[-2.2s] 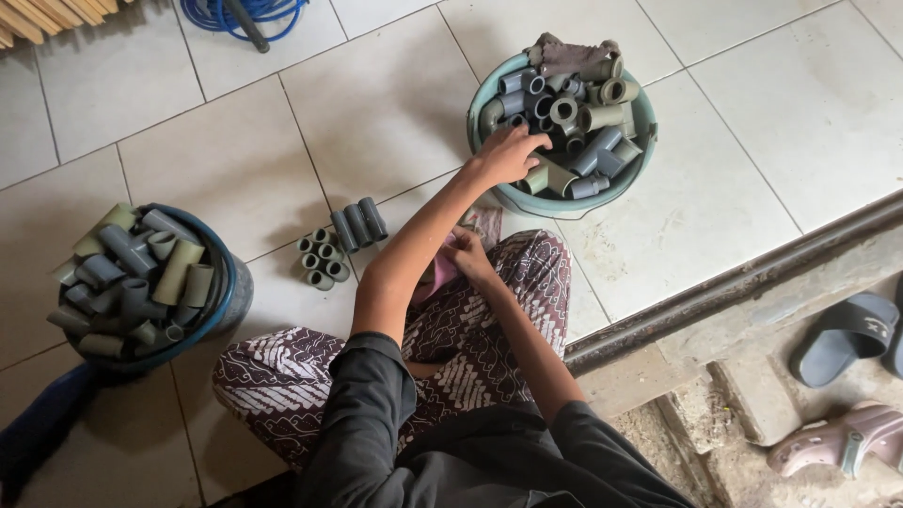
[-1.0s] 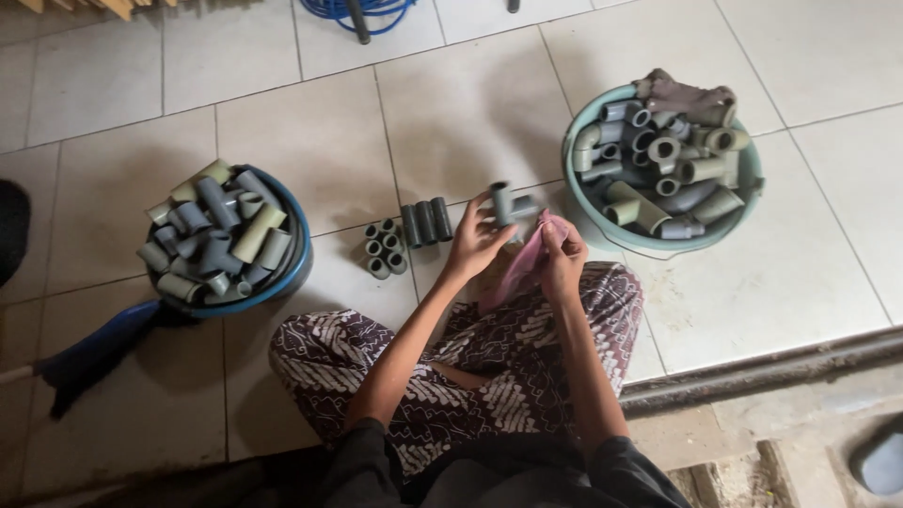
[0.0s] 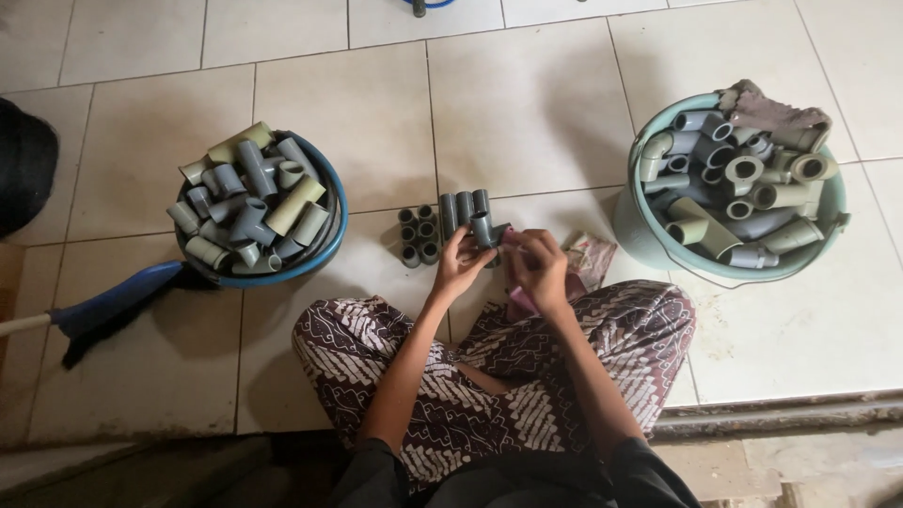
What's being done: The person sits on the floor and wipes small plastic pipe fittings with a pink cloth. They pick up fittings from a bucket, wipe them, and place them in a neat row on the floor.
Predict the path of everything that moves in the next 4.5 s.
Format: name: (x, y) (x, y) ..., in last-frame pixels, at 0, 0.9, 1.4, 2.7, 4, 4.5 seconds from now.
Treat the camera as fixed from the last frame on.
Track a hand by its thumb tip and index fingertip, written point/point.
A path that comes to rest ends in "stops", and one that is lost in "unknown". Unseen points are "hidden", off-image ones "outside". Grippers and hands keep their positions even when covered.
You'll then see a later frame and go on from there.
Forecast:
gray T-shaped pipe fitting: (485, 234) (487, 239) (492, 241) (507, 256) (488, 261) (488, 263)
left hand: (497, 251)/(478, 225) (495, 257)/(479, 231) (500, 263)/(488, 236) (489, 261)/(510, 245) (488, 243)/(493, 229) (493, 251)/(490, 232)
right hand: (506, 246)/(507, 240) (497, 256)/(492, 254) (497, 251)/(496, 248) (531, 257)/(548, 236) (497, 243)/(499, 237) (499, 249)/(495, 244)

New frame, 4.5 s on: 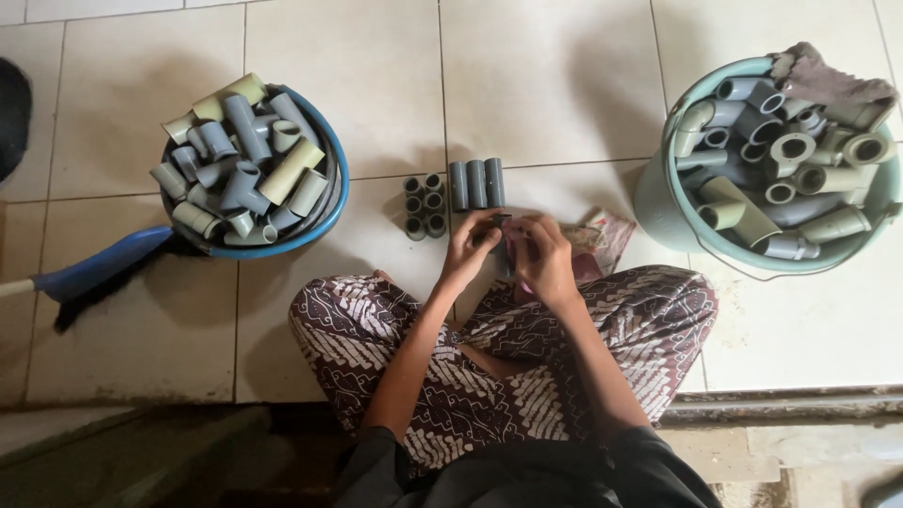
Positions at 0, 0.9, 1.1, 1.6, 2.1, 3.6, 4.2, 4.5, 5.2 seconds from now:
gray T-shaped pipe fitting: (499, 243) (504, 219) (509, 215) (502, 230) (503, 226) (491, 222) (482, 219) (492, 219) (485, 211)
left hand: (505, 231)/(503, 209) (514, 242)/(505, 209) (508, 237)/(502, 203) (502, 236)/(510, 213) (502, 236)/(506, 214) (497, 226)/(490, 203) (469, 216)/(484, 197) (489, 222)/(485, 210) (487, 219)/(450, 189)
right hand: (514, 230)/(510, 225) (521, 225)/(528, 223) (524, 218)/(531, 217) (524, 222)/(519, 215) (531, 225)/(527, 220) (508, 227)/(511, 229) (497, 240)/(497, 245) (498, 232)/(501, 242) (506, 232)/(508, 232)

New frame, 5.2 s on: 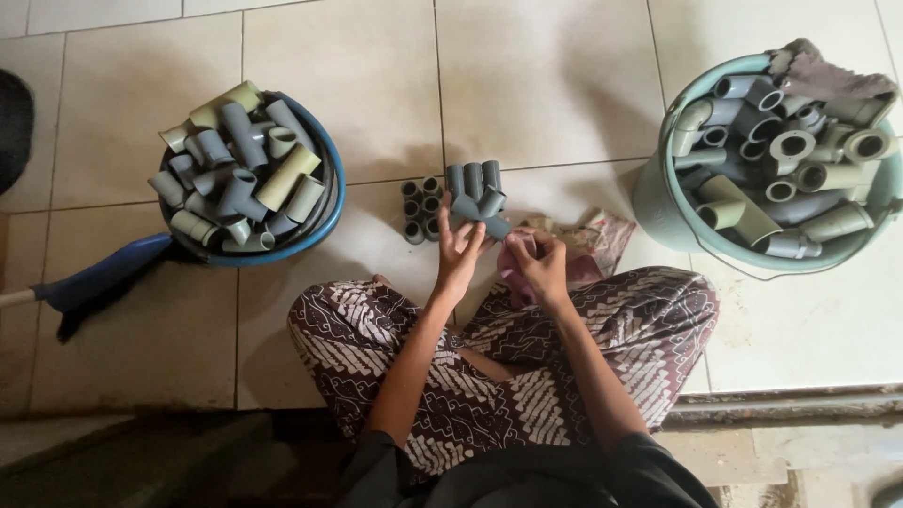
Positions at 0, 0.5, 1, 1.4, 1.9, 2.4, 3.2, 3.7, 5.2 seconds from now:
gray T-shaped pipe fitting: (483, 214) (472, 218) (477, 224) (486, 222) (488, 228) (481, 222) (495, 228) stops
left hand: (484, 223)/(448, 193) (486, 226)/(450, 199) (492, 236)/(456, 206) (511, 238)/(473, 202) (502, 245)/(471, 205) (494, 239)/(467, 199) (496, 242)/(485, 205) (492, 241)/(493, 215) (505, 243)/(484, 198)
right hand: (504, 236)/(506, 235) (501, 236)/(505, 231) (507, 245)/(521, 228) (519, 244)/(526, 232) (520, 242)/(538, 230) (507, 244)/(505, 239) (525, 232)/(524, 229) (531, 233)/(521, 234) (521, 245)/(520, 237)

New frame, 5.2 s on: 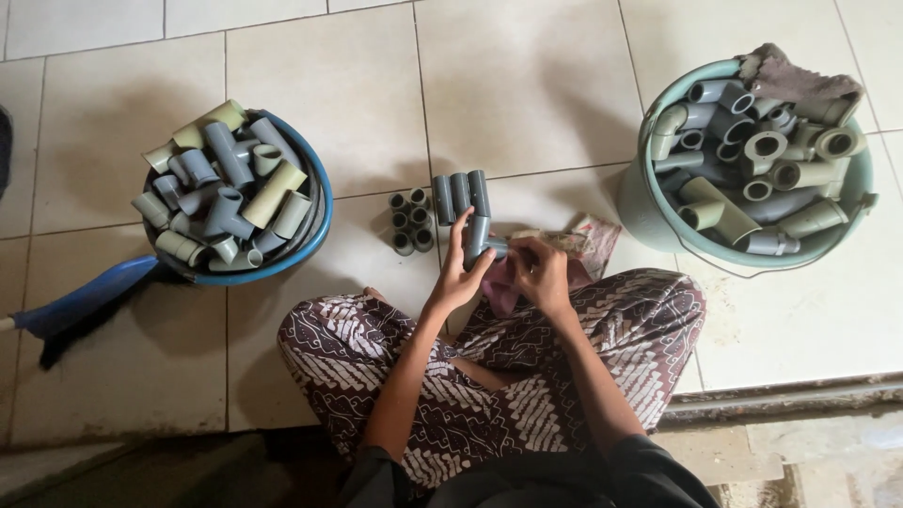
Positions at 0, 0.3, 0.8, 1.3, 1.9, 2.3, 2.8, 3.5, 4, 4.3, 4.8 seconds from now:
gray T-shaped pipe fitting: (481, 240) (486, 239) (467, 231) (443, 215) (504, 183) (496, 199) stops
pink cloth: (501, 285) (512, 283) (484, 274) (542, 264) (580, 266) (579, 266) (577, 264) (577, 266) (582, 262) (581, 260) (572, 228)
left hand: (491, 251)/(470, 207) (497, 254)/(478, 209) (465, 236)/(444, 209) (452, 222)/(424, 201) (519, 183)/(504, 168) (506, 184)/(493, 173) (503, 218)/(519, 177) (498, 217)/(511, 184) (506, 229)/(523, 175) (641, 151)/(621, 148) (761, 212)/(746, 187)
right hand: (507, 251)/(506, 244) (524, 254)/(516, 247) (485, 259)/(483, 251) (569, 230)/(567, 232) (621, 239)/(618, 235) (617, 240)/(616, 237) (608, 238)/(609, 233) (608, 239)/(611, 232) (605, 237)/(608, 227) (595, 220)/(598, 214) (581, 238)/(583, 230)

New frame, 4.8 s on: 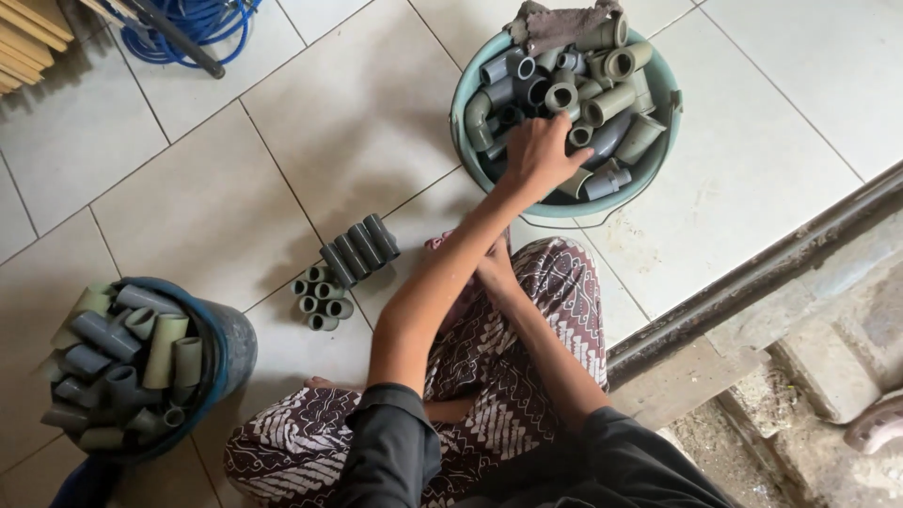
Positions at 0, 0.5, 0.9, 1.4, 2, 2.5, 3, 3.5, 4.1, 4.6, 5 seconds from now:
small gray-green pipe coupling: (580, 135) (575, 128) (460, 185) (374, 281) (385, 293) (377, 290) (384, 289) (371, 294) (372, 295) (368, 288) (362, 292)
pink cloth: (443, 246) (444, 246) (450, 279) (406, 306) (409, 317) (407, 315) (405, 318) (403, 315) (403, 316) (396, 315) (389, 315)
left hand: (590, 155)/(567, 139) (584, 133)/(569, 111) (480, 204)/(451, 159) (393, 294)/(365, 267) (397, 298)/(374, 277) (381, 296)/(369, 278) (395, 294)/(379, 281) (382, 297)/(360, 280) (374, 296)/(359, 285) (377, 293)/(365, 283) (376, 293)/(361, 290)
right hand: (455, 251)/(454, 242) (456, 253)/(454, 243) (458, 233)/(462, 221) (385, 292)/(386, 274) (387, 284)/(388, 286) (385, 293)/(389, 291) (385, 282)/(387, 284) (388, 300)/(382, 297) (389, 306)/(389, 301) (378, 306)/(379, 296) (378, 301)/(376, 297)

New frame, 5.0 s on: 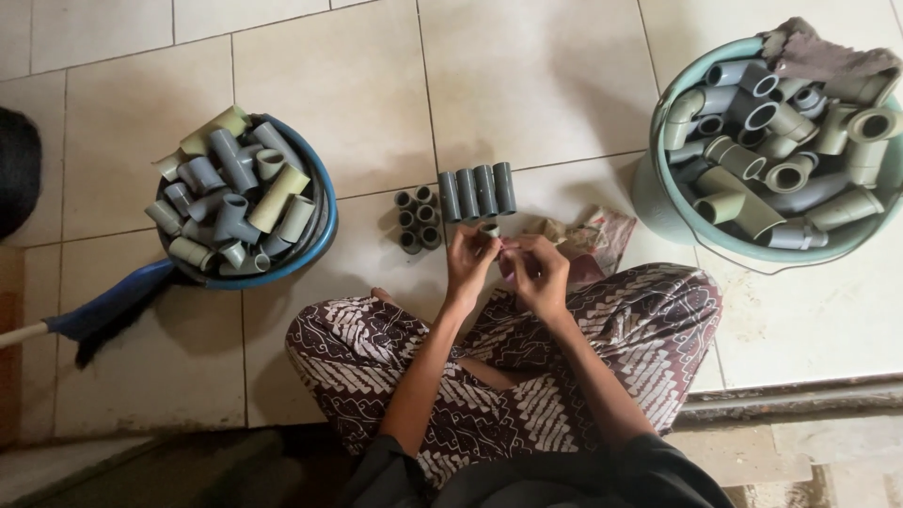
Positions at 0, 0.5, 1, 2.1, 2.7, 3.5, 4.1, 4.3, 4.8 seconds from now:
small gray-green pipe coupling: (488, 233) (494, 230) (504, 235) (513, 251) (490, 237) (440, 152) (446, 158) (446, 159) (454, 163)
pink cloth: (511, 267) (513, 266) (523, 274) (535, 281) (526, 281) (539, 265) stops
left hand: (505, 240)/(491, 231) (495, 242)/(487, 226) (508, 250)/(499, 232) (494, 255)/(517, 248) (490, 245)/(494, 223) (447, 160)/(445, 145) (450, 158)/(456, 152) (453, 161)/(457, 152) (521, 216)/(492, 211)
right hand: (506, 248)/(506, 244) (506, 250)/(506, 245) (521, 235)/(519, 234) (520, 254)/(527, 257) (514, 257)/(514, 255) (533, 244)/(535, 238) (531, 246)/(535, 241) (530, 246)/(533, 240) (534, 237)/(538, 226)

